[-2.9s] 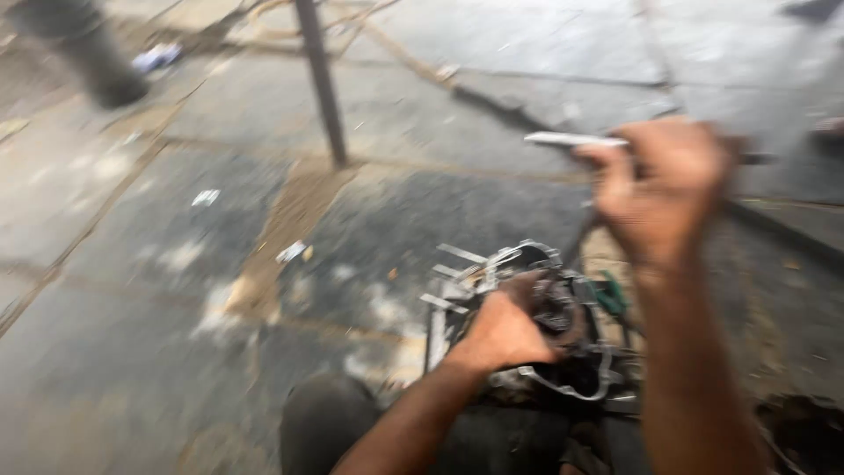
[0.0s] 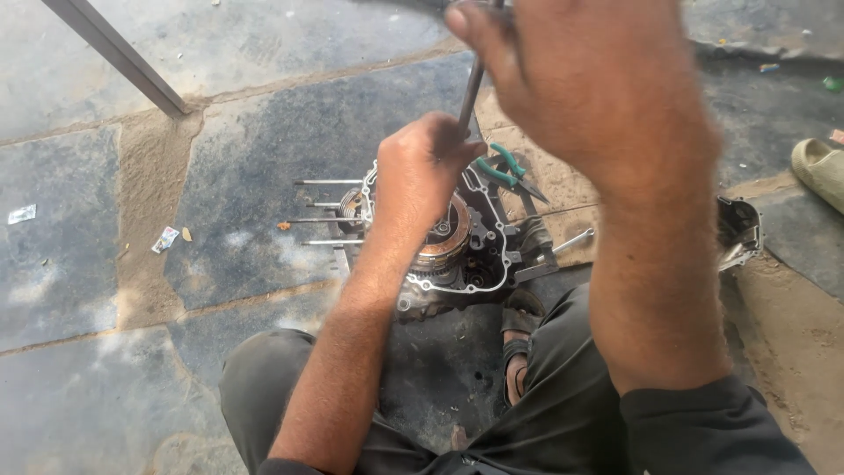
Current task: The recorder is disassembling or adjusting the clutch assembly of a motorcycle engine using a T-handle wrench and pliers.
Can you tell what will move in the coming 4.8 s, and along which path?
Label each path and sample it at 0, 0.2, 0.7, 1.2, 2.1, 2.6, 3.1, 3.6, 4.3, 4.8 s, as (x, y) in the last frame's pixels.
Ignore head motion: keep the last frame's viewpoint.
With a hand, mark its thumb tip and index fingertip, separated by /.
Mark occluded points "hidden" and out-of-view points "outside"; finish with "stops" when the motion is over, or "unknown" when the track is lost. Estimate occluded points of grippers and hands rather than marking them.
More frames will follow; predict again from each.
steel T-handle socket wrench: (472, 90) (484, 65) (446, 63) (457, 77) (444, 95) (441, 67) (452, 74) (471, 67) (456, 71) (452, 78)
left hand: (481, 142)/(460, 136) (478, 145)/(464, 134) (463, 141)/(455, 129) (476, 145)/(459, 145) (468, 135)/(462, 149) (457, 135)/(445, 135) (459, 141)/(433, 142) (456, 140)/(449, 127) (468, 144)/(437, 134) (455, 145)/(447, 139)
right hand: (465, 15)/(486, 7) outside outside outside (447, 93)/(427, 89) (416, 87)/(410, 35) (419, 92)/(445, 99) (442, 86)/(442, 85) (435, 78)/(433, 73) (444, 81)/(417, 54)

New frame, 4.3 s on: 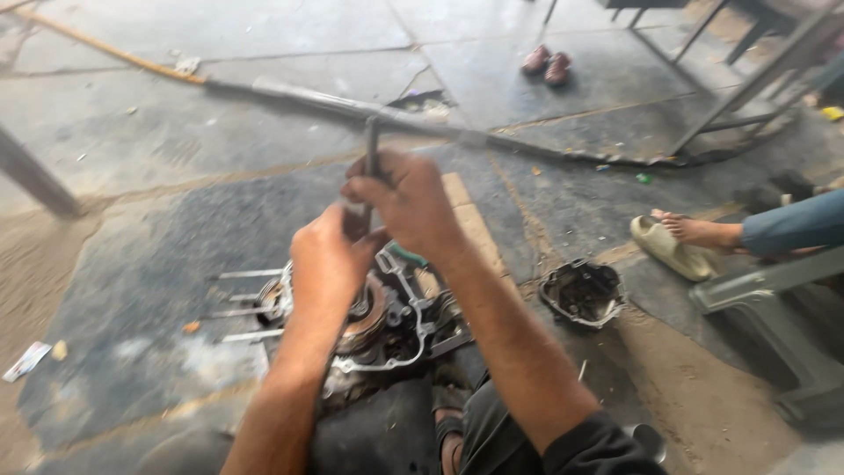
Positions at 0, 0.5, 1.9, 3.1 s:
steel T-handle socket wrench: (371, 178) (368, 183) (374, 192) (360, 198)
right hand: (354, 184)/(352, 179) (359, 186)/(338, 166) (366, 199)/(338, 152) (326, 143)/(331, 73)

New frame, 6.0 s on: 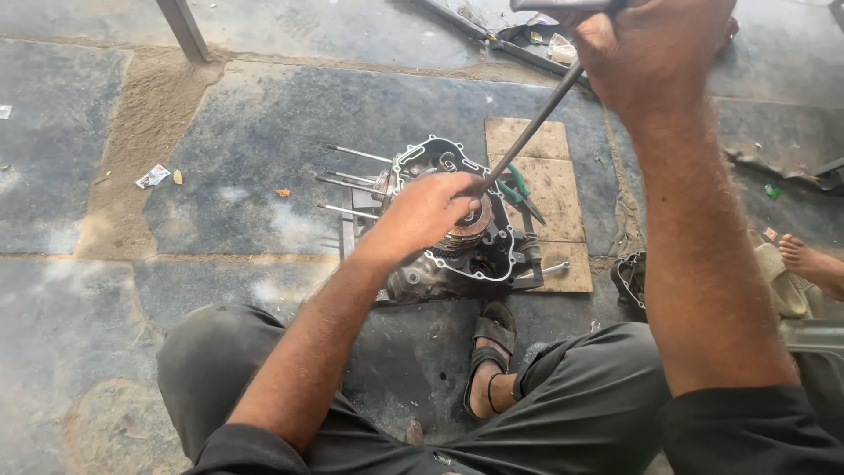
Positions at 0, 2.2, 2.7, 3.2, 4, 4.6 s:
steel T-handle socket wrench: (541, 116) hidden hidden (509, 98) (526, 89) (531, 92)
left hand: (478, 203)/(484, 184) (457, 204)/(463, 188) (464, 233)/(445, 183) (475, 249)/(433, 157) (467, 188)/(464, 182) (463, 177)/(465, 176)

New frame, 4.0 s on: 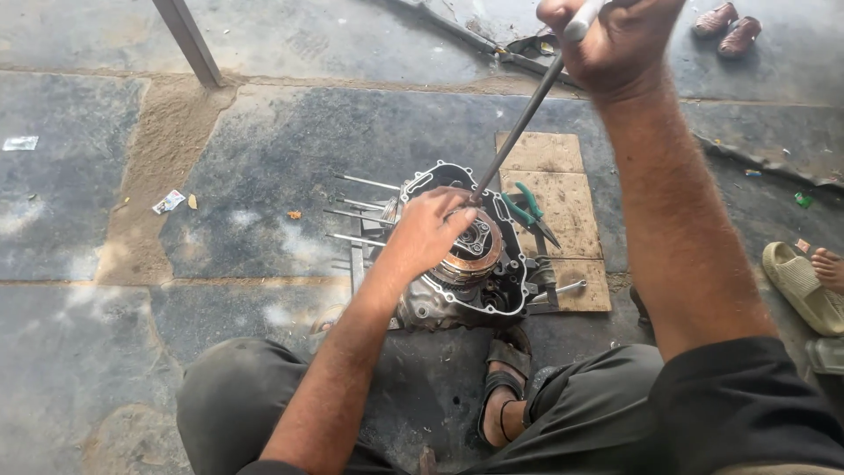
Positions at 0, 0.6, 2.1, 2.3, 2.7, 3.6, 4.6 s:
steel T-handle socket wrench: (530, 111) (535, 114) hidden hidden (710, 191) (672, 273) (628, 312)
left hand: (473, 211)/(470, 202) (469, 199)/(471, 197) (481, 269)/(452, 191) (479, 279)/(454, 194) (461, 230)/(454, 211) (476, 249)/(457, 242) (433, 231)/(427, 224)

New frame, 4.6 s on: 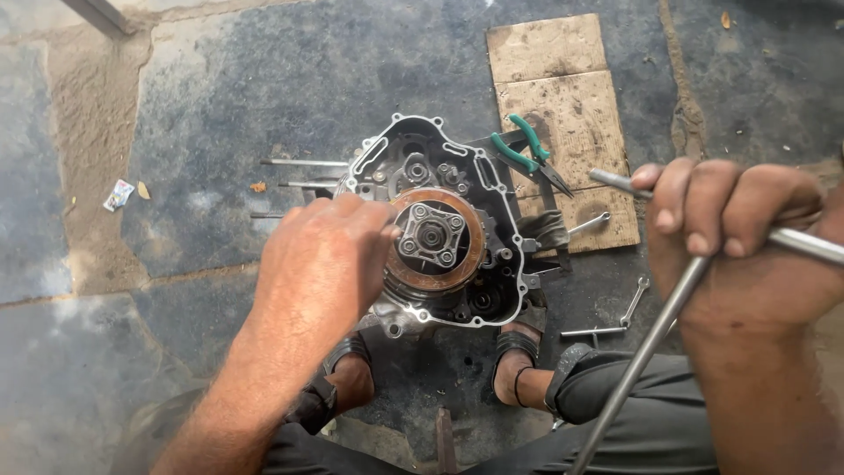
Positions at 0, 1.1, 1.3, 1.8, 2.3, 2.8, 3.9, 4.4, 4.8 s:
steel T-handle socket wrench: (662, 323) (557, 329) (549, 331) (569, 310) (585, 307) (579, 313) (543, 275) (467, 200) (418, 172)
left hand: (389, 236)/(380, 226) (410, 297)/(391, 185) (439, 312)/(436, 183) (455, 270)/(454, 234) (450, 274)/(414, 185) (438, 269)/(425, 196) (513, 301)/(522, 302) (490, 254)/(483, 231) (460, 213)/(443, 201)
right hand: outside/(741, 271) (656, 173)/(570, 275) (638, 195)/(561, 289) (686, 193)/(593, 279) (719, 183)/(611, 268) (691, 183)/(605, 277) (714, 186)/(599, 281) (542, 197)/(485, 212) (445, 269)/(425, 270)

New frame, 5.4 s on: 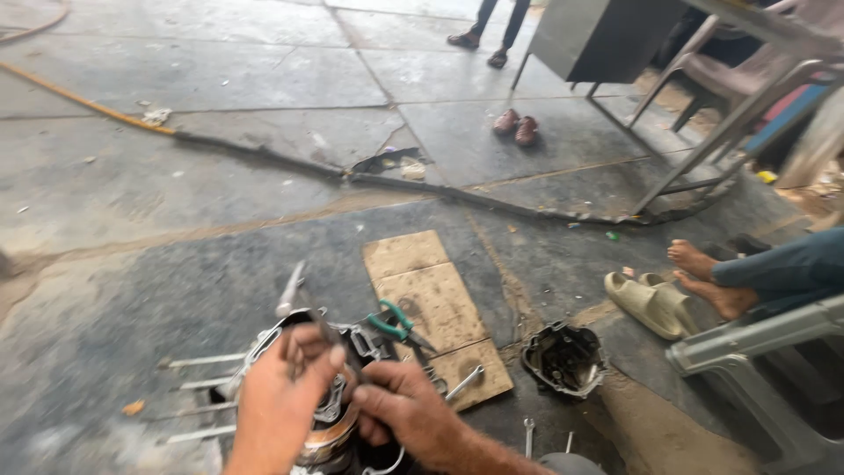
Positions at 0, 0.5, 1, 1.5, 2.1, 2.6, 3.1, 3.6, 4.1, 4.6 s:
steel T-handle socket wrench: (336, 354) (313, 404) (302, 419) outside (279, 469) outside outside (344, 376) (497, 273) (468, 290)
left hand: (338, 348)/(331, 339) (133, 271)/(135, 264) (106, 270)/(111, 265) (95, 271)/(104, 267) (96, 275)/(103, 272) (90, 279)/(97, 276) (90, 282)/(99, 280) (102, 279)/(111, 276) (285, 345)/(287, 335) (304, 335)/(302, 329)
right hand: (359, 388)/(354, 401) (349, 432)/(329, 392) (334, 452)/(315, 423) (351, 474)/(329, 441) outside/(304, 446) outside/(297, 451) (318, 473)/(294, 450) (363, 404)/(349, 376) (504, 275)/(486, 281) (478, 303)/(456, 306)

